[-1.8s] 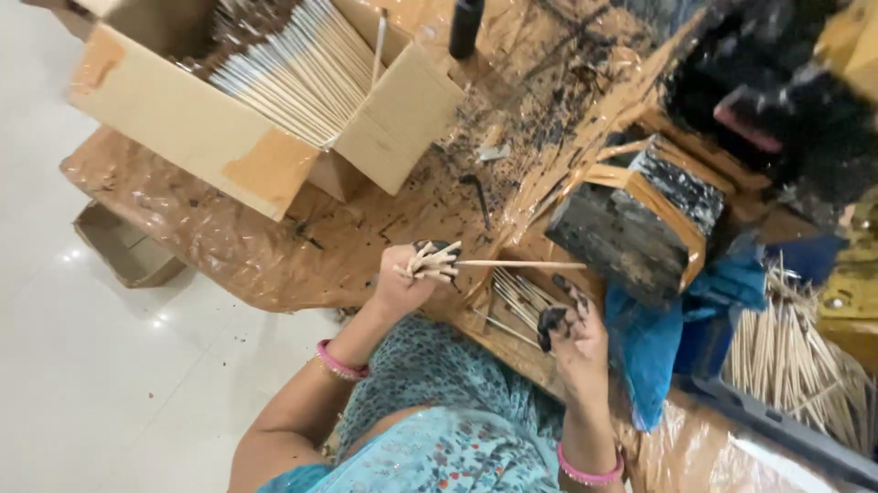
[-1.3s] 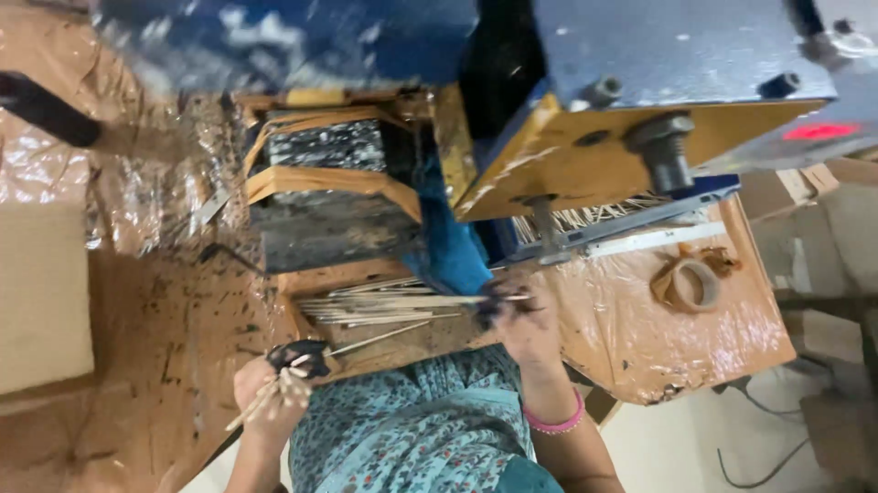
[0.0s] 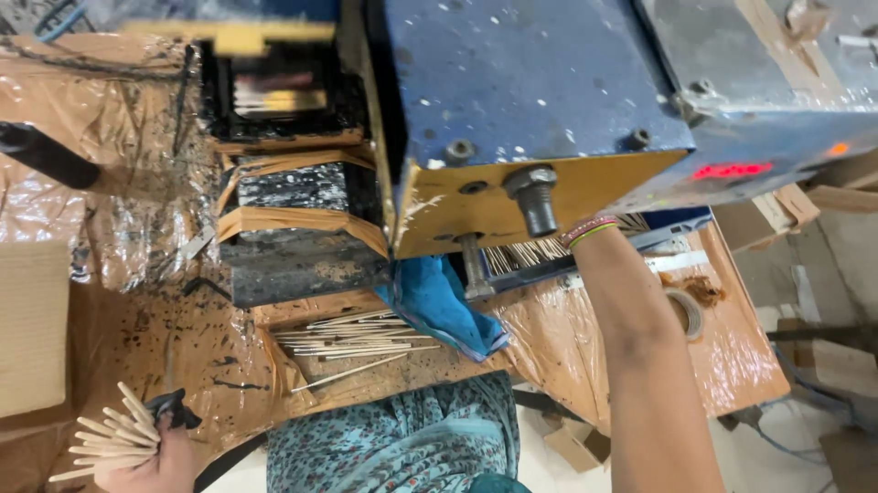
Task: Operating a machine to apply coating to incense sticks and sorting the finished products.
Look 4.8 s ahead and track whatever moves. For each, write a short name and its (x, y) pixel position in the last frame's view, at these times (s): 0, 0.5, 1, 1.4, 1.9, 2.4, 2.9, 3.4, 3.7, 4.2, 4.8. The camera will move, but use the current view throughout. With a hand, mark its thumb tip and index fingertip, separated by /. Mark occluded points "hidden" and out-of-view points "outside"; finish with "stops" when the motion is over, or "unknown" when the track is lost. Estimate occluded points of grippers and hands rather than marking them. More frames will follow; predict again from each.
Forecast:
bundle of thin wooden brush sticks: (121, 438) (138, 427) (154, 416) (167, 428) (207, 436) (304, 356) (293, 374) (260, 386) (260, 388) (256, 396) (255, 397)
pair of thin wooden brush sticks: hidden hidden hidden hidden hidden (418, 384) (391, 422) (382, 410) stops
right hand: (508, 158)/(503, 143) (506, 193)/(492, 183) (455, 214)/(435, 194) (468, 234)/(452, 204) (485, 270)/(474, 249) (445, 427)/(426, 407) (422, 442)/(401, 414) (448, 421)/(435, 400) (448, 419)/(434, 405) (452, 420)/(441, 402) (454, 418)/(445, 401)

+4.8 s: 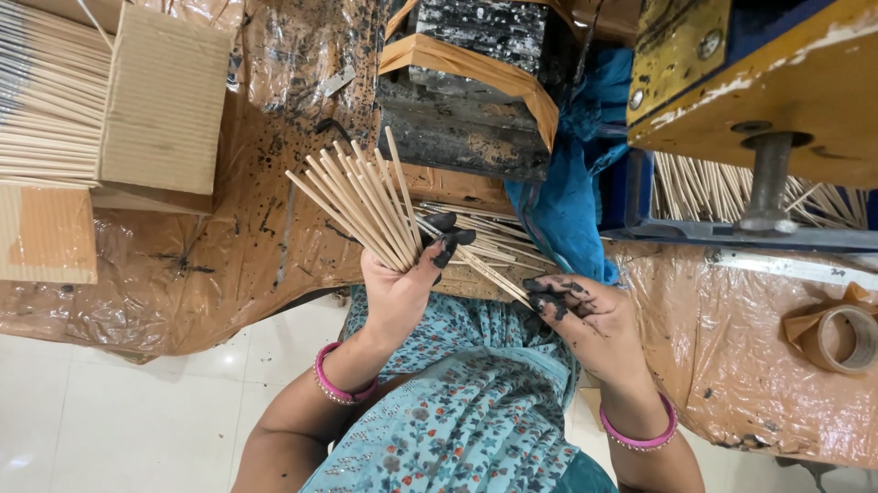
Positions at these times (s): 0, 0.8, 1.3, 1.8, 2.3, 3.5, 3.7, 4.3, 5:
bundle of thin wooden brush sticks: (368, 208) (360, 212) (338, 210) (185, 222) (215, 235) (224, 228) (276, 221) (381, 222) (323, 238)
pair of thin wooden brush sticks: (480, 267) (478, 272) (474, 272) (350, 230) (380, 248) (372, 252) (399, 275) (468, 314) (441, 305)
thin wooden brush stick with metal tip: hidden hidden hidden hidden hidden hidden (484, 246) (472, 270) (443, 266)
left hand: (440, 246)/(442, 238) (436, 248)/(438, 227) (409, 250)/(405, 236) (292, 224)/(298, 212) (325, 242)/(327, 227) (315, 243)/(319, 230) (354, 245)/(355, 234) (448, 260)/(448, 259) (403, 254)/(403, 253)
right hand: (544, 304)/(540, 285) (540, 307)/(534, 287) (543, 307)/(537, 287) (537, 273)/(526, 238) (534, 260)/(526, 240) (521, 268)/(525, 232) (518, 283)/(524, 254) (511, 312)/(507, 277) (513, 306)/(509, 278)

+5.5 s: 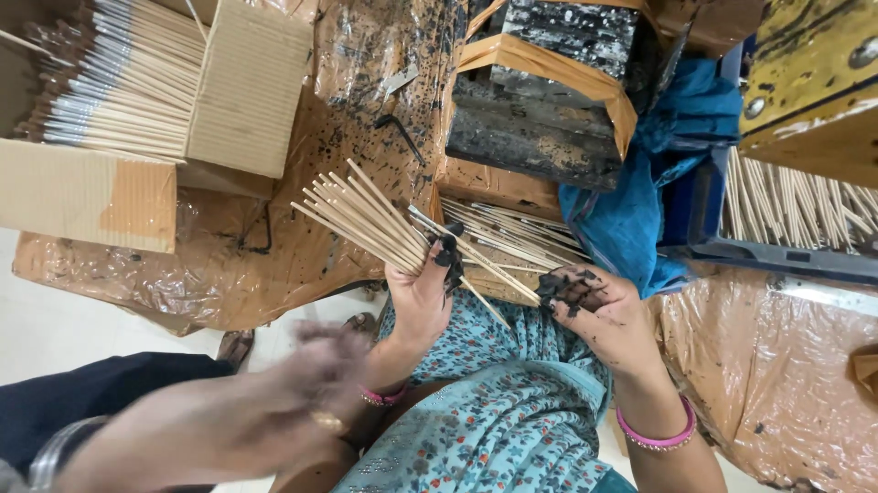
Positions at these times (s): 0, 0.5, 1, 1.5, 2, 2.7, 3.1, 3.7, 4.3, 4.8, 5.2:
bundle of thin wooden brush sticks: (368, 222) (315, 227) (291, 216) (342, 224) (356, 225) (335, 227) (321, 228) (273, 252) (235, 245) (140, 328) (128, 324)
pair of thin wooden brush sticks: (483, 300) (479, 295) (475, 289) (471, 284) (478, 289) (468, 285) (450, 278) (429, 304) (405, 278) (316, 343) (290, 311)
thin wooden brush stick with metal tip: (487, 263) (434, 222) (350, 211) (473, 244) (488, 244) (481, 238) (432, 228) (357, 223) (332, 205) (207, 286) (186, 268)
left hand: (444, 247)/(446, 241) (438, 294)/(449, 267) (383, 263)/(388, 224) (410, 238)/(423, 230) (425, 242)/(428, 235) (410, 240)/(421, 220) (380, 231)/(387, 232) (355, 251)/(360, 236) (317, 226)/(322, 221) (218, 365)/(205, 368) (326, 349)/(321, 333)
right hand: (555, 306)/(554, 279) (529, 262)/(528, 237) (495, 249)/(493, 217) (543, 283)/(541, 263) (564, 273)/(567, 259) (572, 272)/(574, 256) (538, 254)/(544, 238) (463, 239)/(460, 222) (449, 235)/(439, 219) (346, 244)/(311, 215) (256, 247)/(173, 212)

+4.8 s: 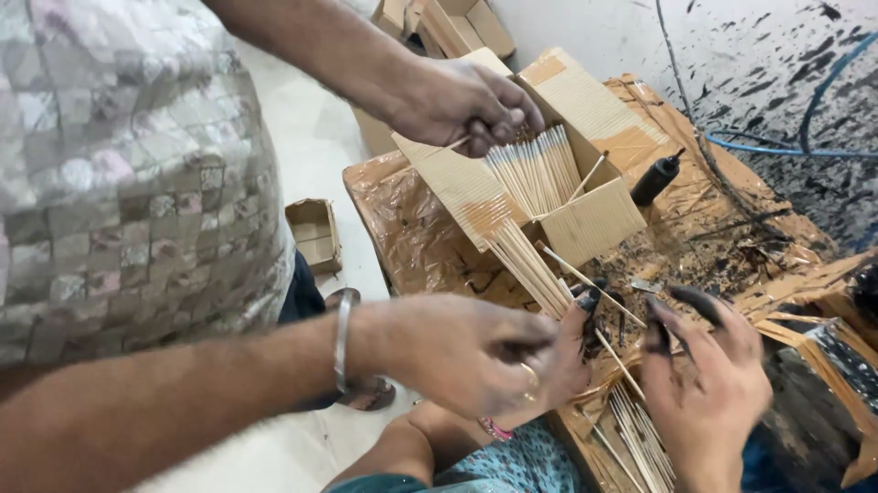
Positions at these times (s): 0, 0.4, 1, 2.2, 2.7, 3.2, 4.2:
bundle of thin wooden brush sticks: (528, 271) (513, 264) (511, 278) (508, 268) (520, 262) (552, 296) (474, 374)
pair of thin wooden brush sticks: (617, 359) (602, 332) (600, 345) (589, 367) (594, 358) hidden hidden
thin wooden brush stick with metal tip: (593, 285) (575, 268) hidden hidden hidden hidden hidden
left hand: (531, 321)/(533, 316) (597, 369)/(610, 358) (551, 278)/(553, 273) (554, 297)/(554, 305) (572, 295)/(572, 305) (590, 335)/(600, 343) (484, 272)/(491, 263)
right hand: (661, 329)/(667, 302) (649, 291)/(639, 250) (700, 296)/(718, 254) unknown

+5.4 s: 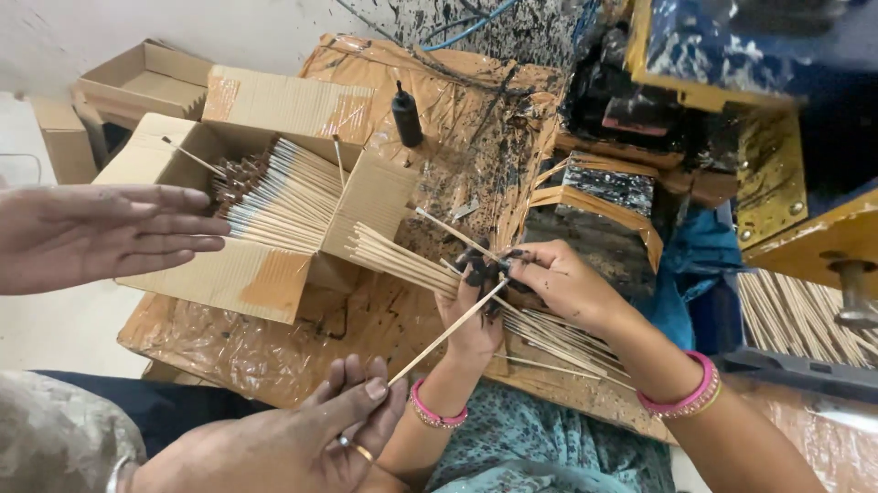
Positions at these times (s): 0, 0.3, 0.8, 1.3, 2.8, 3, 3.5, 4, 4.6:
bundle of thin wooden brush sticks: (407, 263) (419, 258) (423, 247) (485, 264) (449, 285) (441, 343) (418, 355) (600, 348) (524, 329)
thin wooden brush stick with metal tip: (464, 237) (472, 242) (473, 232) (528, 265) (621, 326) (601, 325) hidden hidden hidden
left hand: (337, 410)/(365, 377) (380, 379)/(398, 338) (506, 284)/(504, 257) (532, 293)/(528, 287) (479, 307)/(488, 304) (492, 350)/(487, 349) (444, 335)/(447, 329) (532, 345)/(530, 336) (489, 326)/(488, 317)
right hand: (511, 270)/(495, 277) (519, 275)/(503, 280) (520, 271)/(509, 276) (572, 307)/(558, 309) (622, 364)/(617, 347) (583, 374)/(575, 361) (583, 360)/(579, 334) (805, 290)/outside (761, 342)/(848, 318)

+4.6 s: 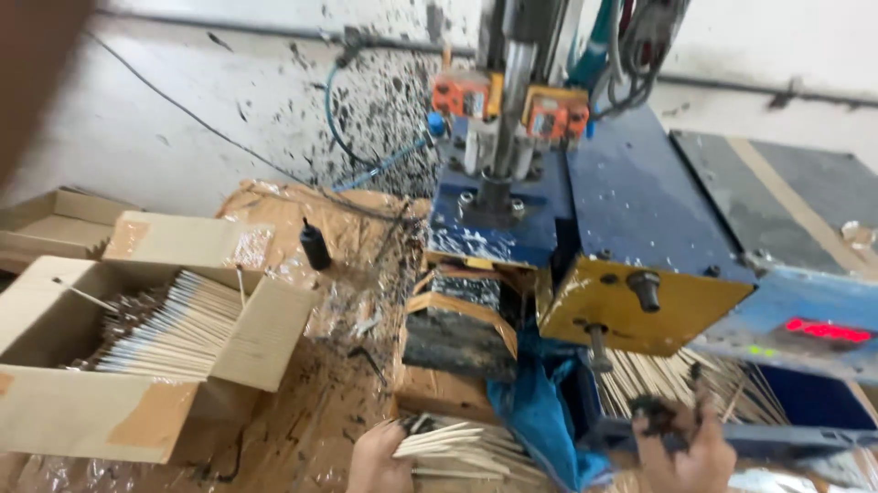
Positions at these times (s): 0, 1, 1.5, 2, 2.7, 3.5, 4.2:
bundle of thin wooden brush sticks: (436, 441) (285, 336) (256, 331) (228, 323) (215, 332) (272, 320) (272, 320)
left hand: (414, 446)/(411, 436) (265, 379)/(255, 354) (224, 385)/(221, 389) (169, 327)/(172, 337) (171, 344)/(177, 339) (535, 448)/(537, 440) outside/(621, 483)
right hand: (646, 422)/(697, 389) (685, 461)/(665, 423) (631, 472)/(605, 439) outside/(594, 472) (559, 478)/(559, 456) outside outside

